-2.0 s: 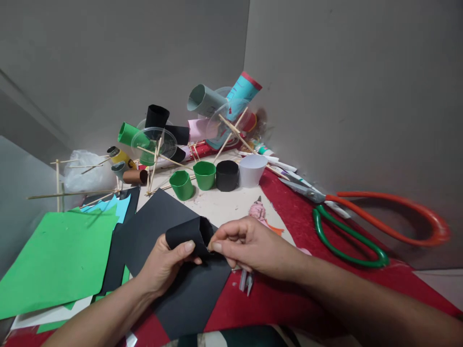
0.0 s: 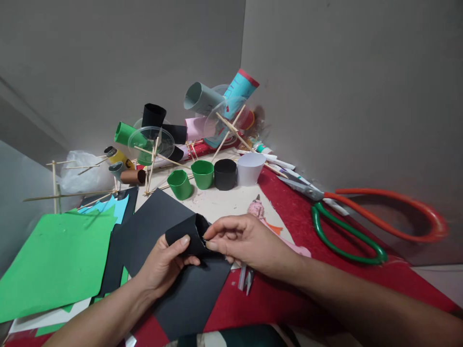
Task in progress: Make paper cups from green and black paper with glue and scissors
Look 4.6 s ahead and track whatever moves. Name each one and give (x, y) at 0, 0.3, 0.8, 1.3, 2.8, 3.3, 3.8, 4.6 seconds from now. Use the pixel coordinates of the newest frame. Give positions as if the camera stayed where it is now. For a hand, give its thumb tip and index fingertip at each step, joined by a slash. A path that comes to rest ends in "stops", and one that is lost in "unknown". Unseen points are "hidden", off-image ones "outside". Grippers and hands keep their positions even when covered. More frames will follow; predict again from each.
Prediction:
black paper tube: (188, 235) (190, 237) (188, 233) (190, 237) (190, 237) (191, 238) (187, 231) (181, 225)
left hand: (192, 237)/(197, 237) (196, 239)/(199, 240) (188, 232)/(189, 231) (195, 237)/(198, 237) (195, 238)/(198, 240) (193, 235)/(194, 235) (188, 229)/(188, 229) (182, 225)/(182, 224)
right hand: (204, 245)/(206, 245) (202, 249)/(210, 250) (209, 249)/(218, 259) (204, 247)/(206, 249) (204, 248)/(209, 252) (208, 249)/(217, 259) (209, 238)/(225, 250) (212, 246)/(224, 260)

